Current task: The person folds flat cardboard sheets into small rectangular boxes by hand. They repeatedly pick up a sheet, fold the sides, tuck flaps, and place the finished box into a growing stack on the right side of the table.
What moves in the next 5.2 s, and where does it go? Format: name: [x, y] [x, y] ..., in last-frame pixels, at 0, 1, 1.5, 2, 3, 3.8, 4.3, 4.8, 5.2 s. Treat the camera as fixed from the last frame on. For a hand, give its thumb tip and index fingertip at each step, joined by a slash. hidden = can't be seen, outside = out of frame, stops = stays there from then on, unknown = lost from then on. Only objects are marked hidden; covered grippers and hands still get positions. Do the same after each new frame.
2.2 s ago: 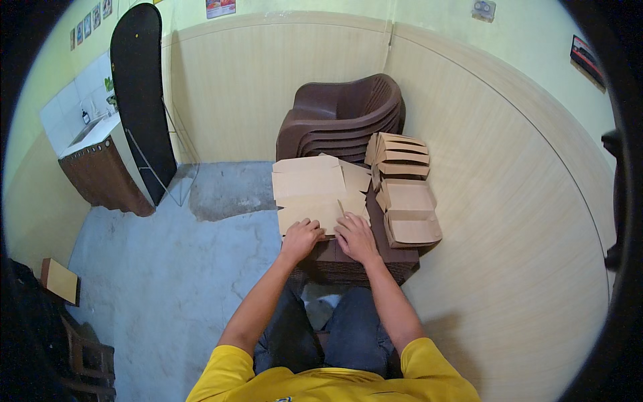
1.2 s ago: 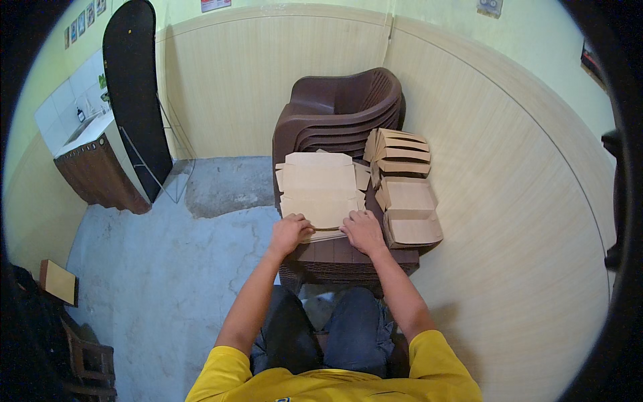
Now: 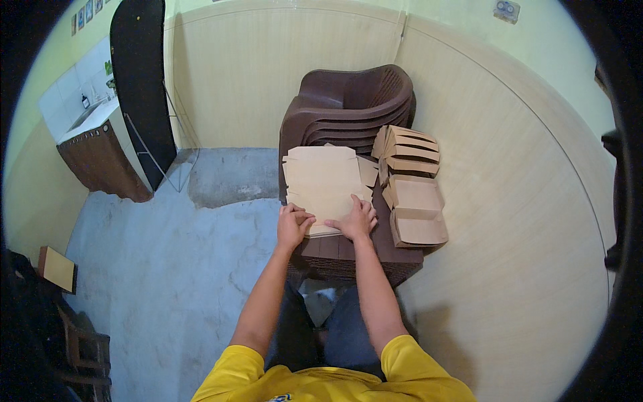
brown cardboard box blank: [323, 186] [303, 196] [291, 209] [290, 210] [285, 216] [277, 221] stops
left hand: [314, 220]/[311, 215] [324, 253]/[340, 242] [346, 244]/[348, 239] [346, 244]/[346, 234] [340, 229]/[333, 225] [332, 215]/[331, 213] stops
right hand: [325, 224]/[353, 196] [358, 216]/[357, 205] [356, 237]/[346, 224] [345, 243]/[341, 225] [342, 232]/[344, 227] [347, 222]/[344, 216] [342, 221]/[342, 216] [339, 223]/[348, 207] [345, 218]/[348, 207]

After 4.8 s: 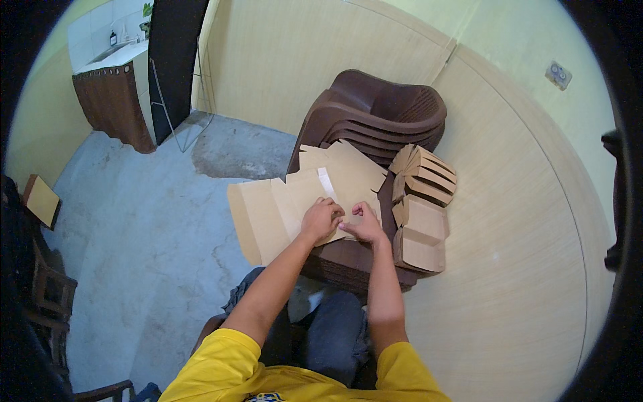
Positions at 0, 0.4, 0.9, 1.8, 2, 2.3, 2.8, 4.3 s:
brown cardboard box blank: [283, 212] [283, 212] [286, 199] [283, 201] [283, 203] [283, 203] [279, 206] [281, 208]
left hand: [341, 220]/[341, 216] [339, 220]/[340, 215] [336, 228]/[331, 217] [336, 230]/[339, 206] [336, 230]/[339, 206] [336, 231]/[337, 207] [323, 228]/[329, 209] [281, 234]/[279, 237]
right hand: [342, 225]/[354, 212] [348, 222]/[354, 212] [351, 212]/[355, 204] [347, 214]/[344, 207] [346, 215]/[341, 207] [351, 218]/[345, 211] [337, 211]/[345, 203] [333, 222]/[335, 207]

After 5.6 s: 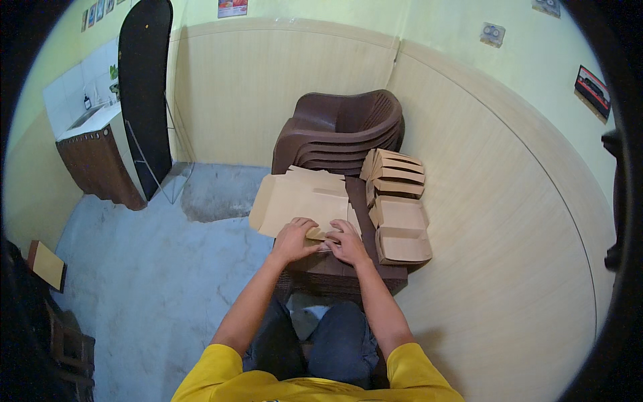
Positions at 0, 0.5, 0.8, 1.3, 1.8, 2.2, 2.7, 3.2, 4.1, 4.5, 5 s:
brown cardboard box blank: [299, 206] [293, 209] [291, 209] [291, 211] [277, 229] [282, 229] [283, 231] [284, 231] [284, 235] [288, 233] [289, 232]
left hand: [321, 244]/[315, 228] [311, 226]/[306, 226] [312, 227]/[311, 226] [311, 233]/[311, 228] [320, 239]/[310, 221] [322, 245]/[308, 229] [307, 231]/[307, 225] [309, 225]/[307, 226] [306, 236]/[307, 228] stops
right hand: [328, 243]/[328, 234] [325, 227]/[330, 224] [319, 228]/[333, 216] [324, 233]/[334, 211] [328, 227]/[334, 209] [331, 227]/[333, 214] [317, 232]/[328, 223] [315, 235]/[326, 223] [308, 241]/[328, 224] [311, 234]/[325, 223] [315, 228]/[327, 224]

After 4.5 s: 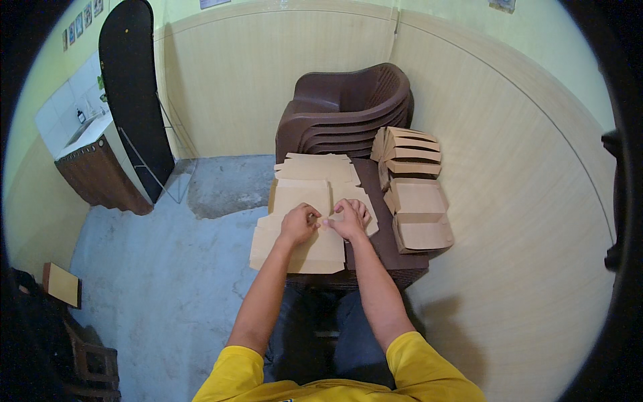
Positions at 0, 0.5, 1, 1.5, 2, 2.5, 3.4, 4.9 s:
brown cardboard box blank: [298, 225] [300, 224] [306, 232] [318, 209] stops
left hand: [319, 227]/[317, 218] [319, 225]/[318, 217] [315, 214]/[308, 212] [321, 228]/[312, 217] [327, 233]/[324, 223] [322, 224]/[316, 217] [340, 237]/[333, 229] [330, 231]/[334, 213]
right hand: [323, 224]/[337, 212] [326, 218]/[339, 212] [328, 219]/[339, 211] [325, 223]/[322, 208] [332, 218]/[325, 208] [324, 230]/[332, 212] [359, 232]/[353, 224] [354, 227]/[361, 204]

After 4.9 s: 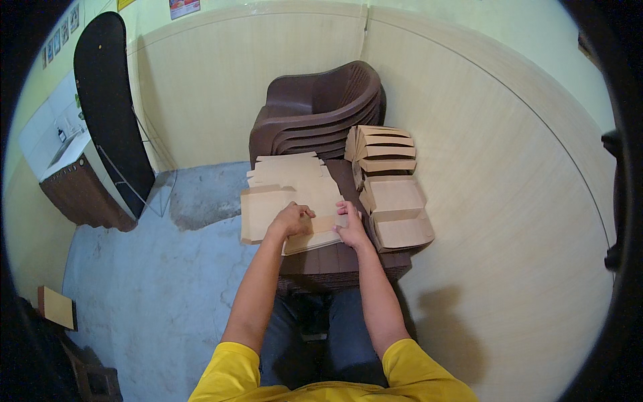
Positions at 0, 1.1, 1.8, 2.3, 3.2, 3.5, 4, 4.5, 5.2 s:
left hand: [308, 235]/[311, 217] [291, 224]/[291, 217] [302, 235]/[302, 210] [304, 235]/[305, 201] [304, 232]/[303, 219] [303, 231]/[301, 216] [302, 230]/[301, 216] [302, 230]/[301, 214] [315, 247]/[301, 217]
right hand: [332, 229]/[337, 205] [320, 227]/[338, 215] [325, 224]/[327, 212] [320, 228]/[319, 215] [312, 234]/[319, 231] [308, 231]/[318, 229] [308, 230]/[322, 228] [304, 222]/[320, 223] [318, 237]/[326, 233]

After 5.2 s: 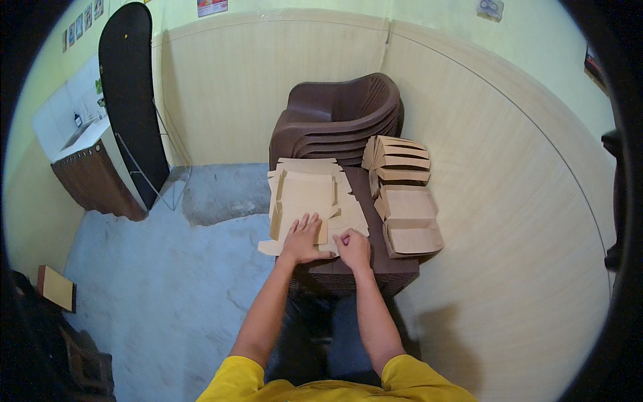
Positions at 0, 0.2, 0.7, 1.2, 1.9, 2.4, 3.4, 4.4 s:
brown cardboard box blank: [301, 213] [301, 211] [299, 204] [297, 204] [299, 205] [290, 213] [273, 249] [274, 249]
left hand: [329, 249]/[318, 219] [325, 236]/[317, 214] [322, 227]/[314, 208] [326, 228]/[322, 215] [327, 229]/[322, 215] [321, 224]/[315, 218] [330, 222]/[325, 222] [319, 231]/[322, 228]
right hand: [332, 239]/[340, 236] [331, 247]/[338, 235] [337, 233]/[339, 224] [333, 237]/[333, 229] [332, 227]/[340, 224] [331, 260]/[330, 239] [336, 232]/[332, 226] [321, 238]/[331, 227]

